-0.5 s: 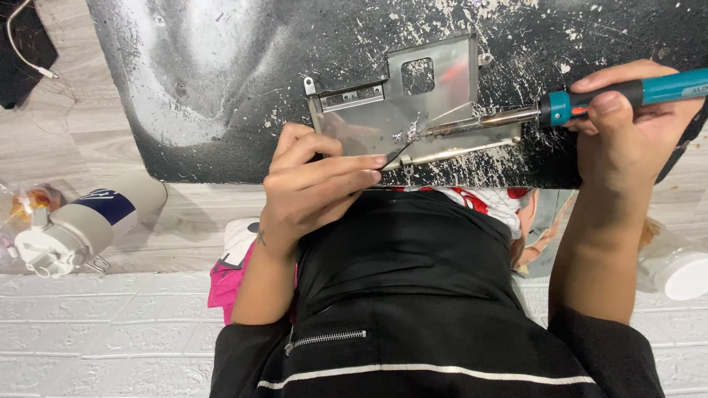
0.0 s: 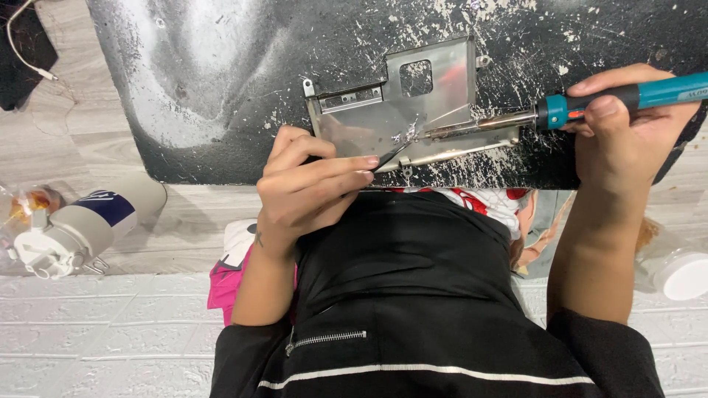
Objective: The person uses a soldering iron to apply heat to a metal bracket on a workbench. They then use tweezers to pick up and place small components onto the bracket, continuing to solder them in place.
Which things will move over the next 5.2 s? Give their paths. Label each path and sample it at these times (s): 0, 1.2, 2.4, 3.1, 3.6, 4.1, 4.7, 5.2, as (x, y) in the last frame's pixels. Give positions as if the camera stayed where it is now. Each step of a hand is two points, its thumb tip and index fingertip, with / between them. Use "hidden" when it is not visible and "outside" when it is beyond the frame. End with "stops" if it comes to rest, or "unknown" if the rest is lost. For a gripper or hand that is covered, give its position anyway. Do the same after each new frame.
left hand: (366, 174)/(372, 175) (364, 172)/(368, 174) (362, 172)/(366, 173) (368, 173)/(374, 173) (368, 174)/(373, 175) (370, 172)/(374, 175) (363, 162)/(368, 168) (366, 158)/(370, 166)
right hand: (599, 100)/(592, 90) (592, 114)/(579, 101) (605, 115)/(587, 96) (590, 112)/(580, 100) (604, 106)/(590, 99) (599, 97)/(593, 89) stops

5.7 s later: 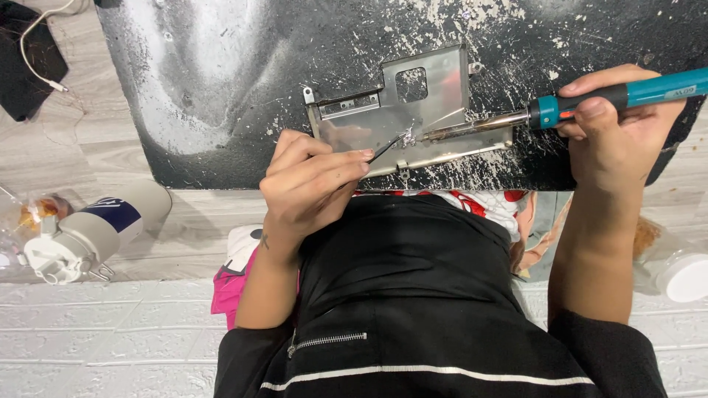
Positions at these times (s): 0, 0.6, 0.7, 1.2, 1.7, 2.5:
teal soldering iron: (548, 112) (548, 111) (548, 111) (547, 109) (551, 109) (563, 107)
right hand: (588, 97)/(591, 89) (589, 98)/(594, 87) (587, 97)/(594, 87) (586, 96)/(585, 87) (593, 96)/(579, 89) (606, 91)/(586, 93)

